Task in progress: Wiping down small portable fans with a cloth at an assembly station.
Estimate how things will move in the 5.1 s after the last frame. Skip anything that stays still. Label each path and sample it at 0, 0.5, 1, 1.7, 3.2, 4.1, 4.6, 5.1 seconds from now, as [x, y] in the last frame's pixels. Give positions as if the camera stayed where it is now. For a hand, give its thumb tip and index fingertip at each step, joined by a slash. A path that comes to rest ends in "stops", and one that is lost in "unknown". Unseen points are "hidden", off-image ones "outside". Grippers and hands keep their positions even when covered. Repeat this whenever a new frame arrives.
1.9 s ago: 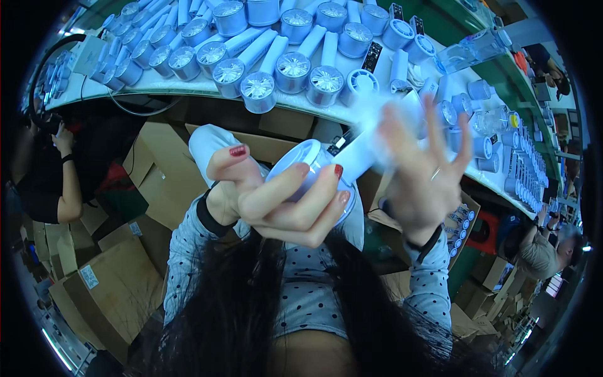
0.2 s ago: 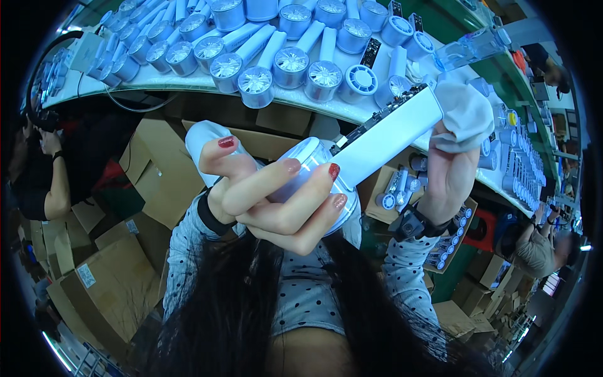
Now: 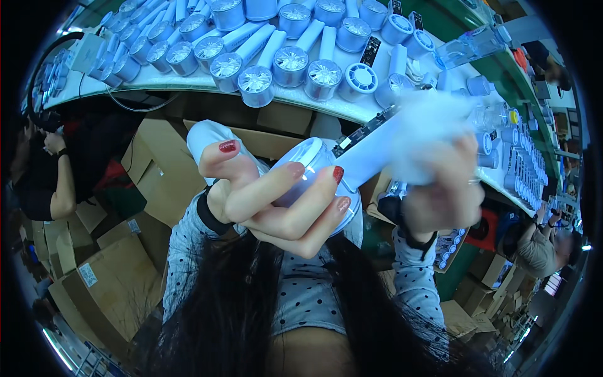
lavender handheld fan with black panel: [347, 164] [343, 164] [346, 164] [340, 162] [321, 133] [238, 93] [147, 150] [165, 172]
white wiping cloth: [429, 127] [384, 124] [410, 109] [365, 124] [313, 101] [348, 53] hidden hidden
left hand: [335, 195]/[325, 206] [336, 202]/[330, 206] [335, 191]/[330, 204] [332, 195]/[332, 204] [305, 165]/[303, 180] [228, 116]/[210, 103] [144, 164]/[140, 167] [171, 178]/[154, 196]
right hand: [428, 143]/[423, 127] [382, 189]/[383, 149] [421, 130]/[432, 121] [388, 144]/[408, 154] [361, 133]/[335, 106] [354, 40]/[347, 24] outside outside

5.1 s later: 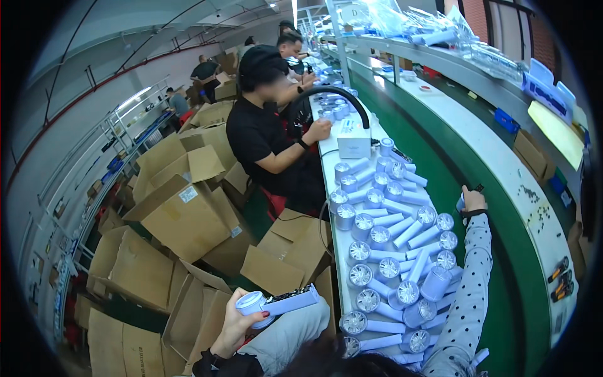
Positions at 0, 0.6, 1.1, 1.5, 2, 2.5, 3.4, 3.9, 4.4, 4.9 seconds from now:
lavender handheld fan with black panel: [270, 306] [277, 309] [291, 341] [322, 354] [314, 373] outside outside outside outside outside
white wiping cloth: hidden [518, 283] hidden hidden hidden outside outside outside outside outside
lavender handheld fan: [466, 200] [510, 280] hidden hidden hidden hidden hidden hidden hidden hidden
left hand: [267, 314]/[254, 299] [256, 311]/[277, 302] [273, 339]/[300, 336] [301, 349]/[328, 348] [295, 368]/[317, 359] outside outside outside outside outside
right hand: [463, 207]/[465, 187] [515, 269]/[524, 237] unknown

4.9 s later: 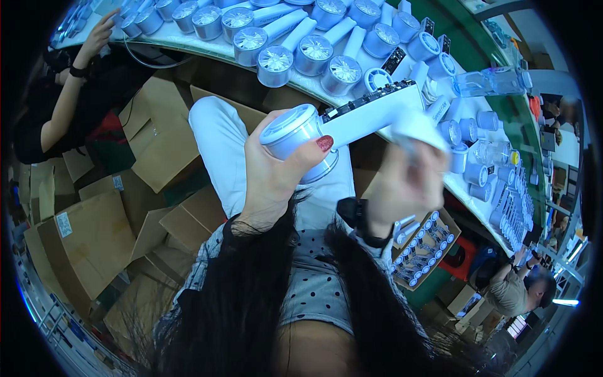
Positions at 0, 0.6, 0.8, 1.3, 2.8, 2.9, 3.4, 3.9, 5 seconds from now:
lavender handheld fan with black panel: [330, 132] [328, 139] [326, 136] [324, 133] [323, 89] [368, 87] [391, 79] [398, 68] [418, 117]
white wiping cloth: [417, 130] [359, 128] [376, 117] [414, 107] [392, 106] [401, 104] [417, 116] [429, 108] [425, 145]
clear bottle with yellow cap: [494, 154] [494, 154] [494, 154] [494, 154] [494, 154] [494, 154] [494, 154] [521, 177] [442, 204]
left hand: [328, 143]/[309, 116] [336, 156]/[312, 121] [335, 155]/[312, 121] [326, 152]/[306, 120] [288, 108]/[338, 96] [317, 96]/[366, 88] [363, 86]/[390, 82] [358, 73]/[396, 69] [363, 115]/[407, 106]
right hand: [401, 140]/[415, 129] [362, 120]/[367, 98] [388, 120]/[372, 101] [420, 122]/[399, 109] [394, 128]/[404, 118] [393, 130]/[403, 120] [498, 151]/[512, 170] [519, 171]/[533, 171] [441, 215]/[433, 183]

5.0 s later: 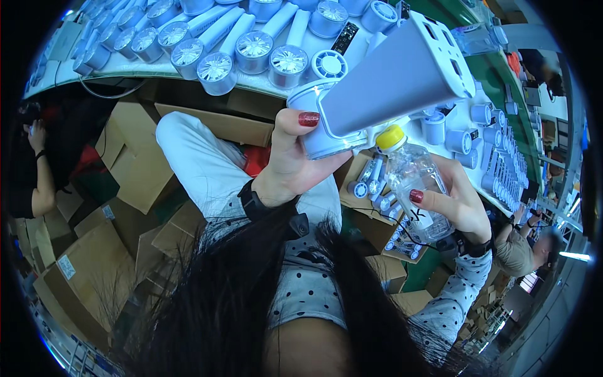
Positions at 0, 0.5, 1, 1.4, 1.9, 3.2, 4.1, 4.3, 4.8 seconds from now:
lavender handheld fan with black panel: [367, 99] [369, 102] [369, 104] [372, 104] [368, 107] [308, 54] [315, 126] [301, 124] [296, 122]
white wiping cloth: [382, 130] [374, 140] [374, 143] [374, 143] [371, 144] [382, 107] [381, 95] [358, 79] [345, 85]
clear bottle with yellow cap: [417, 187] [418, 191] [421, 194] [425, 197] [419, 197] [479, 115] stops
left hand: [298, 113]/[357, 87] [300, 128]/[353, 91] [309, 127]/[359, 92] [311, 128]/[354, 93] [307, 128]/[352, 96] [268, 73]/[335, 70] [317, 124]/[318, 112] [312, 121]/[306, 107] [304, 122]/[288, 104]
right hand: [415, 202]/[404, 165] [418, 206]/[406, 177] [422, 203]/[411, 184] [429, 205]/[414, 189] [423, 205]/[411, 188] [494, 119]/[510, 130] [388, 125]/[388, 104] [361, 116]/[353, 81] [344, 132]/[337, 94]

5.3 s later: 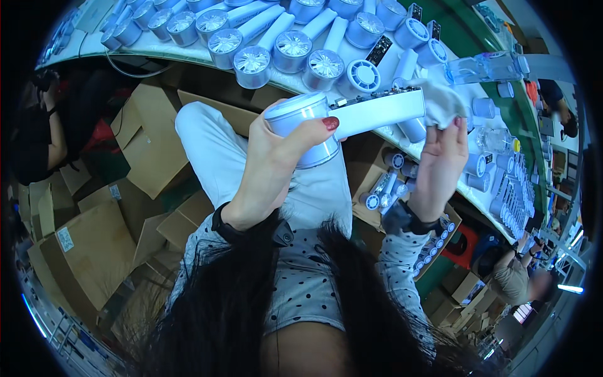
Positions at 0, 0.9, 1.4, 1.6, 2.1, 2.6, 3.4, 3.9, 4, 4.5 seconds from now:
lavender handheld fan with black panel: [334, 123] [323, 112] [322, 120] [322, 109] [307, 111] [246, 79] [255, 106] [254, 108] [249, 105] [230, 95]
white wiping cloth: [443, 104] [362, 95] [444, 114] [377, 93] [374, 99] [300, 63] [407, 37] [342, 64] [354, 49] [327, 47]
left hand: [336, 127]/[328, 112] [333, 118]/[310, 98] [322, 125]/[314, 109] [329, 120]/[315, 102] [332, 126]/[308, 97] [273, 88]/[248, 74] [260, 112]/[247, 93] [266, 116]/[254, 98] [265, 114]/[247, 94] [254, 110]/[230, 89]
right hand: [451, 121]/[447, 104] [381, 117]/[363, 96] [449, 133]/[451, 117] [363, 119]/[375, 113] [362, 122]/[365, 114] [298, 67]/[293, 60] [413, 45]/[410, 38] [339, 81]/[354, 72] [340, 68]/[353, 68] [324, 55]/[340, 59]

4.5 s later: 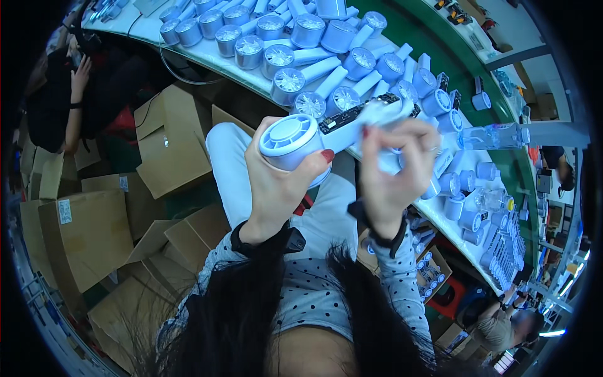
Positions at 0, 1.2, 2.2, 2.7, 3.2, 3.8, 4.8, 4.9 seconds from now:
lavender handheld fan with black panel: [320, 139] [134, 31] [152, 33] [160, 27] [148, 20] [148, 20] hidden hidden
white wiping cloth: [386, 115] [455, 79] outside outside outside [357, 232] [369, 163] [350, 157]
lavender handheld fan with Speed FAN lettering: hidden outside outside outside hidden [338, 226] [361, 187] [359, 189]
left hand: [329, 154]/[305, 129] [118, 39]/[134, 35] [137, 39]/[153, 41] [137, 39]/[157, 39] [152, 41]/[212, 7] [263, 243]/[333, 201] [338, 211]/[353, 183] [338, 214]/[350, 182]
right hand: [382, 120]/[395, 128] [462, 66]/[454, 68] outside outside unknown

